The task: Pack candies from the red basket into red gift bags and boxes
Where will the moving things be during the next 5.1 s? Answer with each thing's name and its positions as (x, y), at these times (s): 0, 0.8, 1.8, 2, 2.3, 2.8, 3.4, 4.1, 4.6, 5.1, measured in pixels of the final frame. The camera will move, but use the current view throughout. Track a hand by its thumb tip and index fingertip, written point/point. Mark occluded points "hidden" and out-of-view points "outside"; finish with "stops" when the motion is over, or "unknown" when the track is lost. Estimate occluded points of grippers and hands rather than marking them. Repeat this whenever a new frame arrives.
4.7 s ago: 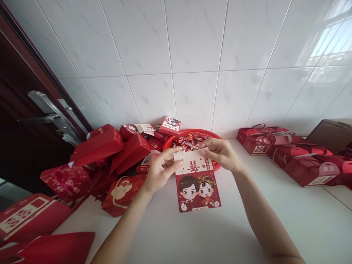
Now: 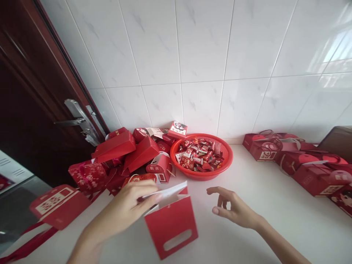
red gift bag with window: (171, 222) (191, 196) stops
left hand: (160, 195)/(151, 209) (191, 170)/(184, 179) (200, 175)/(200, 168) (200, 174)/(201, 169) (201, 175)/(203, 172) (198, 174)/(204, 172) (199, 165)/(206, 157) (198, 152)/(198, 143) (199, 150)/(199, 145) (201, 157)/(205, 149)
right hand: (211, 208)/(206, 194) (205, 206)/(199, 177) (202, 164)/(203, 158) (206, 160)/(205, 157) (207, 159)/(206, 158) (211, 152)/(211, 154) (213, 145)/(215, 147) (211, 141)/(213, 146) (209, 139)/(212, 146) (207, 140)/(209, 148)

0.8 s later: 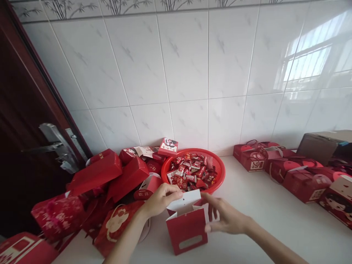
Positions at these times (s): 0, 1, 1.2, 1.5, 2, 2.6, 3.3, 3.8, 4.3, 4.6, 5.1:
left hand: (185, 193)/(178, 205) (195, 195)/(195, 187) (196, 194)/(196, 188) (196, 195)/(199, 192) (194, 195)/(199, 191) (193, 183)/(200, 174) (191, 170)/(190, 160) (192, 167)/(192, 162) (194, 175)/(198, 166) (194, 175)/(200, 167) (199, 185)/(203, 180)
right hand: (202, 235)/(194, 199) (197, 182)/(197, 175) (200, 177)/(199, 174) (201, 176)/(200, 174) (204, 168)/(204, 170) (206, 161)/(208, 162) (203, 157)/(206, 162) (201, 155)/(204, 163) (199, 156)/(202, 164) (199, 156)/(201, 164) (196, 165)/(203, 169)

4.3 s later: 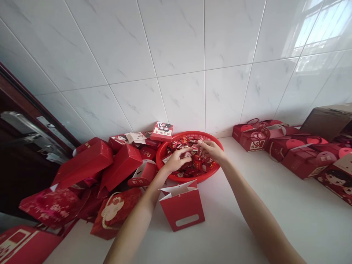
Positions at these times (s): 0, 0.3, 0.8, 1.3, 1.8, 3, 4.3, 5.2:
handful of wrapped candies: (201, 145) (201, 145) (199, 152) (195, 150) (200, 145) (204, 143) (205, 146) (206, 147)
left hand: (190, 159)/(195, 150) (190, 159)/(196, 150) (196, 168)/(200, 163) (194, 153)/(194, 152) (189, 150)/(193, 142) (180, 144)/(181, 141) (173, 154)/(177, 150) (176, 149)/(179, 148)
right hand: (195, 140)/(198, 148) (195, 139)/(197, 147) (192, 150)/(199, 153) (190, 152)/(193, 154) (194, 148)/(196, 147) (195, 147)/(200, 146) (202, 139)/(200, 139) (201, 139)/(199, 140)

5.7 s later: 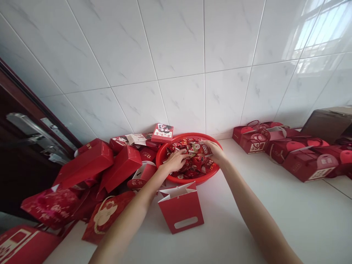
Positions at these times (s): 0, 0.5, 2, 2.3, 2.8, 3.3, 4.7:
red gift bag with window: (181, 209) (181, 209) (181, 209) (181, 209) (190, 196) (196, 196) (197, 195)
handful of wrapped candies: (205, 149) (205, 149) (191, 149) (196, 148) (200, 165) (201, 161) (195, 161)
left hand: (184, 160)/(191, 157) (185, 159)/(187, 156) (182, 150)/(176, 139) (167, 178)/(170, 183) (187, 188)/(187, 175) (194, 189)/(192, 169) (192, 186)/(192, 169)
right hand: (201, 141)/(200, 142) (199, 140)/(198, 142) (186, 151)/(190, 152) (192, 150)/(196, 150) (193, 178)/(195, 172) (189, 171)/(193, 170) (181, 161)/(191, 164)

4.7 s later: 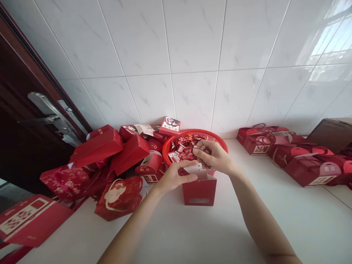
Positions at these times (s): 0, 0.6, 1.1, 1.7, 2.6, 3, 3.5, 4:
red gift bag with window: (199, 187) (199, 188) (199, 187) (192, 184) (197, 187) (200, 184) (200, 184) (221, 166)
handful of wrapped candies: (203, 153) (198, 168) hidden hidden hidden hidden hidden hidden
left hand: (198, 177)/(198, 162) (200, 181)/(199, 172) (197, 173)/(198, 162) (189, 162)/(185, 147) (187, 162)/(184, 161) (188, 164)/(188, 155) (188, 159)/(189, 160) (189, 160)/(191, 163)
right hand: (191, 151)/(200, 155) (193, 172)/(196, 179) (197, 160)/(197, 166) (201, 158)/(200, 151) (197, 157)/(203, 162) (200, 157)/(203, 160) (201, 156)/(199, 158) (233, 145)/(230, 146)

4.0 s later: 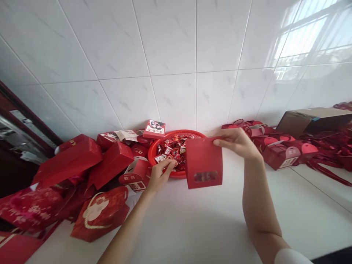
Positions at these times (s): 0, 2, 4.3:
red gift bag with window: (204, 163) hidden (302, 167)
red gift bag with window: (111, 164) (110, 166) (168, 204)
left hand: (175, 162)/(177, 164) (88, 189)/(90, 180) (178, 166)/(176, 170)
right hand: (212, 142)/(211, 143) (257, 150)/(257, 146) (194, 148)/(191, 146)

